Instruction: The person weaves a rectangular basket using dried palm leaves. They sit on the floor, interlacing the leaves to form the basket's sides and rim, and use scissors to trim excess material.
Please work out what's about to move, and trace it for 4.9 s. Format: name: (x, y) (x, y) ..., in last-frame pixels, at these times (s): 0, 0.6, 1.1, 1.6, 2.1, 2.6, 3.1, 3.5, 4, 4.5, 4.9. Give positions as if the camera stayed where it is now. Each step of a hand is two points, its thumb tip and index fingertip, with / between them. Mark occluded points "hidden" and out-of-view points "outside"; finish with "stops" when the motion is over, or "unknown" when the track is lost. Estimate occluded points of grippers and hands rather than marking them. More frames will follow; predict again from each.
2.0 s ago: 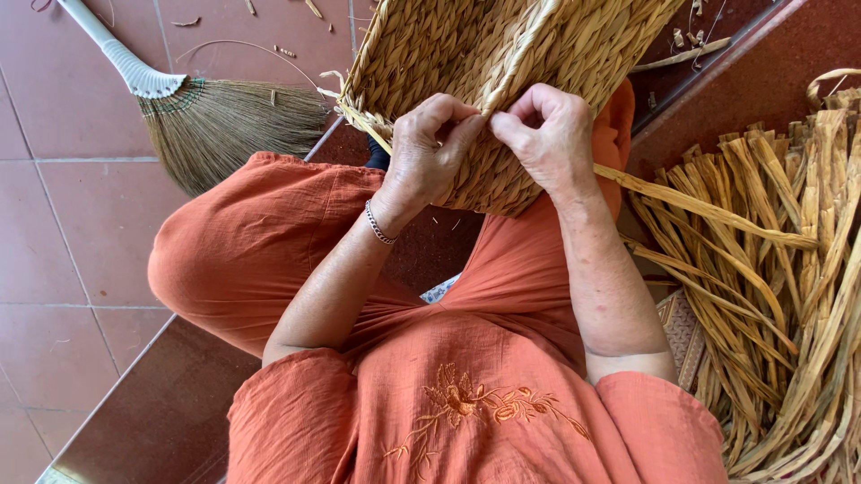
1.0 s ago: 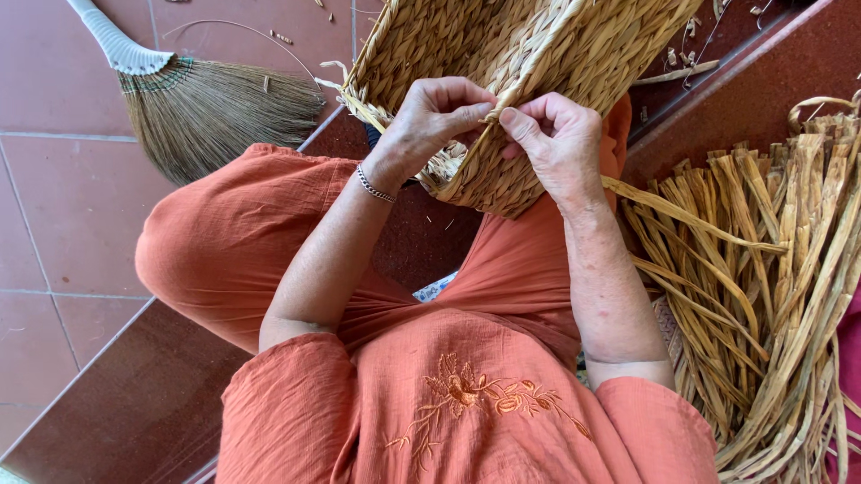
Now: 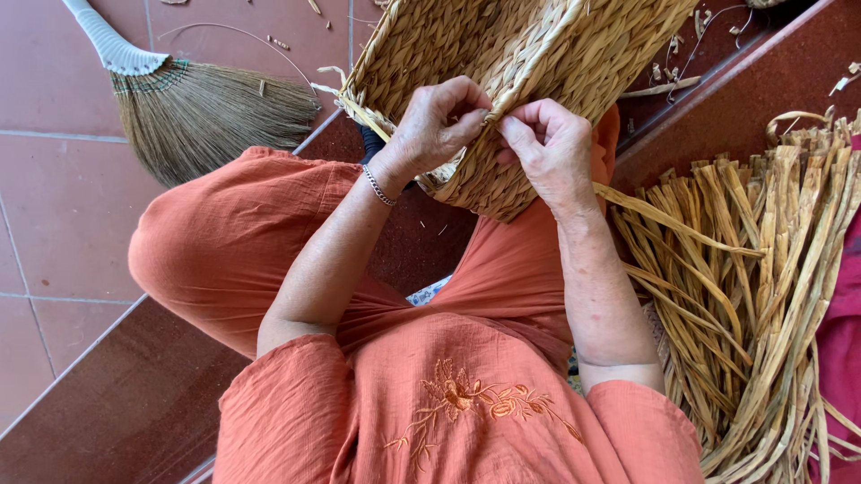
rectangular woven basket: (515, 78) (521, 70) (523, 73) (523, 79) (527, 83) (533, 79) (527, 68) (535, 70) stops
long dried leaf strip: (619, 198) (614, 197) (637, 219) (531, 153) (531, 191) (547, 270) (455, 204) (410, 115) (306, 34) (411, 83) (424, 101)
left hand: (485, 110)/(482, 110) (446, 86)/(450, 87) (492, 124)/(496, 100) (496, 136)/(503, 120) (498, 139)/(489, 135) (502, 141)/(496, 129) (481, 115)/(485, 120) (403, 68)/(413, 76) outside outside (412, 99)/(415, 55)
right hand: (507, 118)/(506, 120) (502, 111)/(517, 118) (520, 137)/(529, 140) (537, 169)/(552, 166) (528, 203)/(546, 210) (525, 217)/(527, 228) (503, 128)/(495, 101) (499, 119)/(503, 112) (513, 148)/(514, 95) (505, 138)/(514, 97) (497, 150)/(508, 102)

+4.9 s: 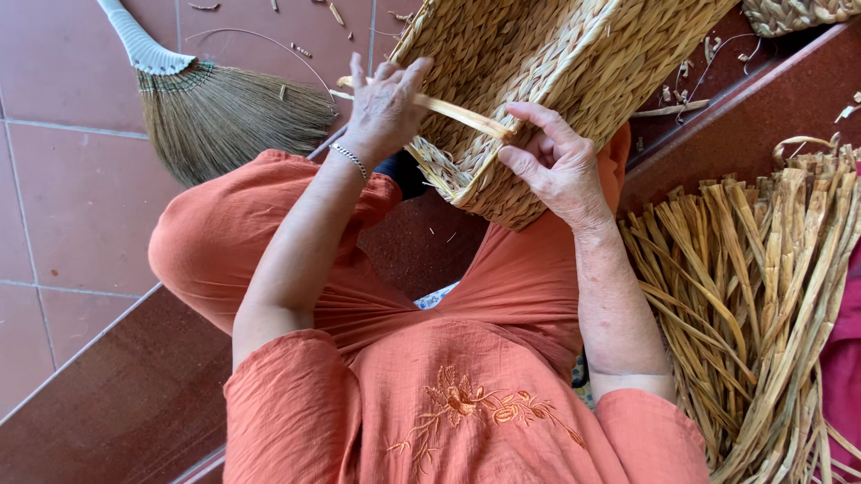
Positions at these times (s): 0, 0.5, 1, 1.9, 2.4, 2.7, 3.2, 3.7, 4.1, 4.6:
rectangular woven basket: (541, 81) (540, 82) (540, 80) (540, 79) (540, 79) (541, 82) (533, 81) (536, 86) (543, 75) (546, 13)
long dried leaf strip: (430, 104) (294, 17) (324, 15) (490, 18) (463, 16) (465, 22) (535, 203) (560, 249) (534, 203) (499, 180)
left hand: (418, 102)/(423, 59) (287, 21)/(331, 56) (483, 127)/(485, 119) (493, 136)/(493, 132) (493, 138)/(492, 137) (486, 134)/(490, 131) (493, 143)/(491, 133) (493, 150)/(499, 135) (512, 133)/(489, 136) (498, 132)/(482, 131)
right hand: (501, 154)/(512, 107) (508, 152)/(514, 107) (505, 151)/(511, 108) (507, 154)/(518, 98) (507, 155)/(516, 143) (504, 157)/(509, 160) (628, 307)/(626, 315) (634, 367)/(639, 365) (556, 221)/(559, 204) (506, 199)/(504, 205)

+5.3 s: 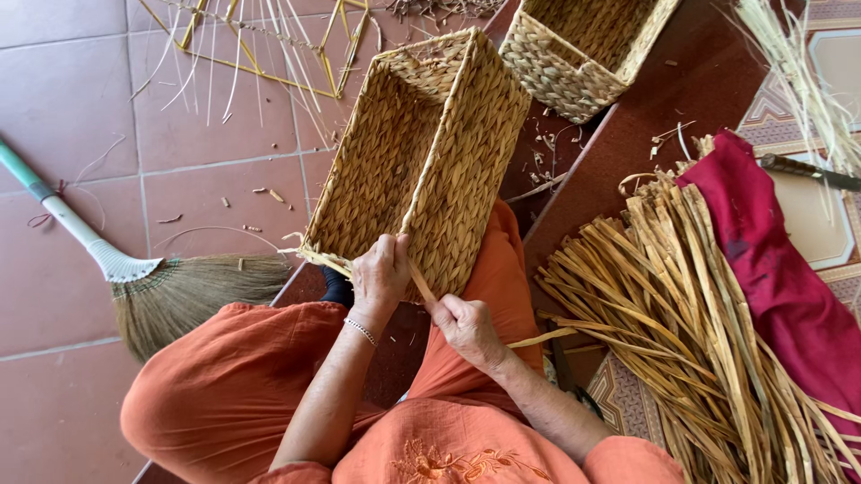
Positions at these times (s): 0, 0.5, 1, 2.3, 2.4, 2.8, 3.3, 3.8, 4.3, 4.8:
rectangular woven basket: (421, 161) (422, 176) (416, 195) (423, 190) (423, 190) (421, 190) (425, 181) (420, 177) (424, 186) (416, 190)
long dried leaf strip: (430, 298) (373, 307) (251, 257) (258, 215) (262, 212) (273, 207) (275, 202) (272, 214) (302, 192) (490, 308)
left hand: (406, 237)/(394, 251) (389, 243)/(388, 234) (236, 246)/(243, 242) (337, 229)/(351, 238) (376, 241)/(374, 236) (396, 247)/(393, 238) (391, 247)/(392, 238) (388, 253)/(390, 248) (379, 232)/(386, 233) (393, 248)/(395, 239)
right hand: (431, 305)/(443, 323) (397, 314)/(400, 318) (402, 242)/(397, 227) (412, 248)/(423, 243) (411, 249)/(422, 242) (410, 250)/(419, 244) (409, 252)/(410, 245) (400, 260)/(403, 245) (427, 252)/(424, 255) (594, 374)/(602, 375)

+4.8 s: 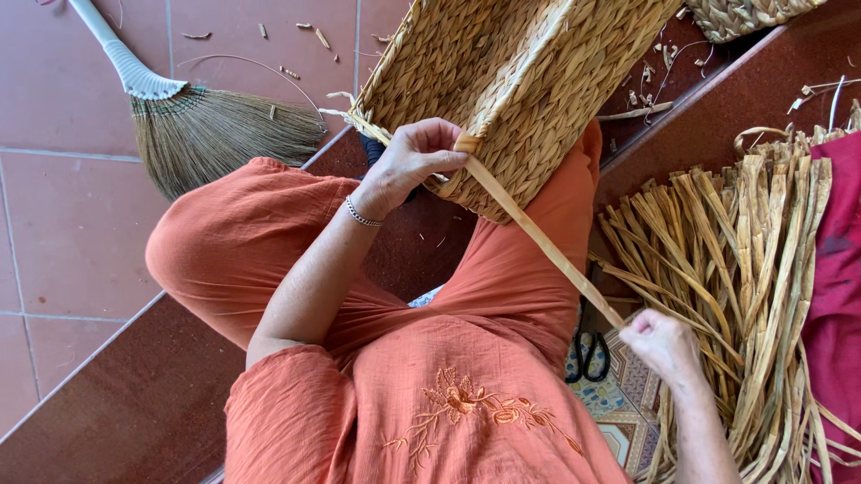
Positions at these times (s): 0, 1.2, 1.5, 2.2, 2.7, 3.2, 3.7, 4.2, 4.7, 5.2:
rectangular woven basket: (511, 81) (529, 16) (549, 43) (511, 67) (516, 63) (513, 67) (510, 64) (510, 61) (515, 59) (529, 6)
long dried leaf strip: (545, 245) (495, 216) (489, 224) (256, 100) (272, 66) (251, 76) (347, 75) (333, 104) (361, 112) (357, 70)
left hand: (461, 151)/(464, 141) (476, 134)/(461, 141) (473, 171)/(475, 136) (225, 77)/(219, 73) (194, 43)/(100, 20) (231, 44)/(239, 43) (443, 150)/(442, 144) (448, 139)/(441, 136) (454, 148)/(452, 148) (456, 141)/(446, 142)
right hand: (624, 332)/(631, 334) (484, 217)/(496, 234) (486, 244)/(490, 250) (469, 155)/(475, 96) (467, 159)/(498, 96) (471, 163)/(499, 101) (467, 161)/(500, 116) (463, 158)/(473, 150) (462, 158)/(475, 151) (462, 150)/(469, 139)

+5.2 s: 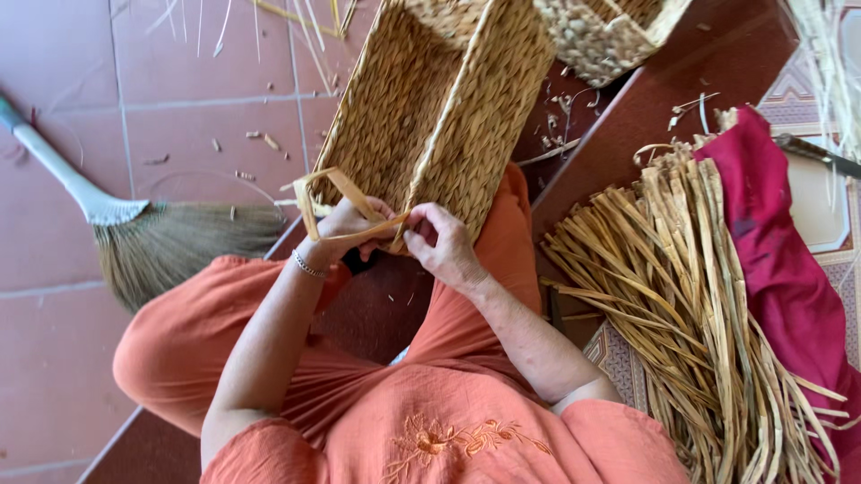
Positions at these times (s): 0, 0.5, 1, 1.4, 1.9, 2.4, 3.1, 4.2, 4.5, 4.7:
rectangular woven basket: (433, 118) (433, 118) (437, 111) (418, 127) (413, 146) (414, 141) (418, 140) (396, 125) (421, 151) (414, 152)
long dried leaf strip: (307, 184) (315, 199) (280, 211) (304, 225) (396, 240) (492, 289) (440, 257) (365, 294) (257, 229) (247, 223)
left hand: (400, 225)/(392, 228) (402, 221)/(402, 222) (391, 212)/(395, 215) (398, 222)/(399, 232) (394, 224)/(396, 235) (402, 230)/(402, 226) (416, 222)/(403, 230) (358, 226)/(370, 229) (220, 217)/(233, 212) (178, 214)/(186, 215)
right hand: (406, 231)/(409, 221) (409, 232)/(415, 231) (413, 223)/(416, 225) (415, 246)/(419, 240) (454, 273)/(460, 276) (556, 322)/(562, 316) (435, 263)/(446, 274) (386, 232)/(379, 226) (409, 227)/(414, 180) (403, 229)/(420, 187)

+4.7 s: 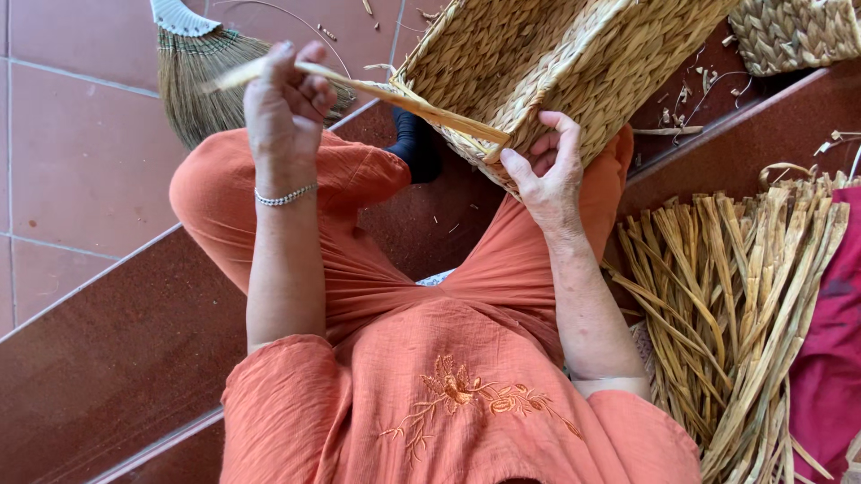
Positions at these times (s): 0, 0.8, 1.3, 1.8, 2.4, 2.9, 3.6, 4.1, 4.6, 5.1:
rectangular woven basket: (558, 70) (559, 79) (552, 73) (553, 71) (552, 68) (569, 35) (552, 69) (543, 65) (549, 56) (545, 57)
long dried leaf strip: (350, 83) (355, 71) (368, 49) (454, 51) (464, 22) (445, 55) (438, 75) (408, 93) (409, 66) (408, 65)
left hand: (283, 43)/(290, 47) (258, 39)/(252, 11) (434, 100)/(432, 91) (494, 144)/(492, 124) (498, 145)/(499, 124) (493, 153)/(496, 140) (497, 158)/(495, 139) (488, 138)/(485, 130) (486, 137)/(492, 128) (483, 146)/(488, 134)
right hand: (505, 155)/(543, 115) (501, 176)/(507, 157) (499, 174)/(510, 155) (501, 177)/(511, 153) (500, 157)/(515, 146) (505, 160)/(509, 150) (499, 166)/(503, 164) (529, 160)/(528, 149) (497, 147)/(512, 145) (496, 153)/(514, 149)

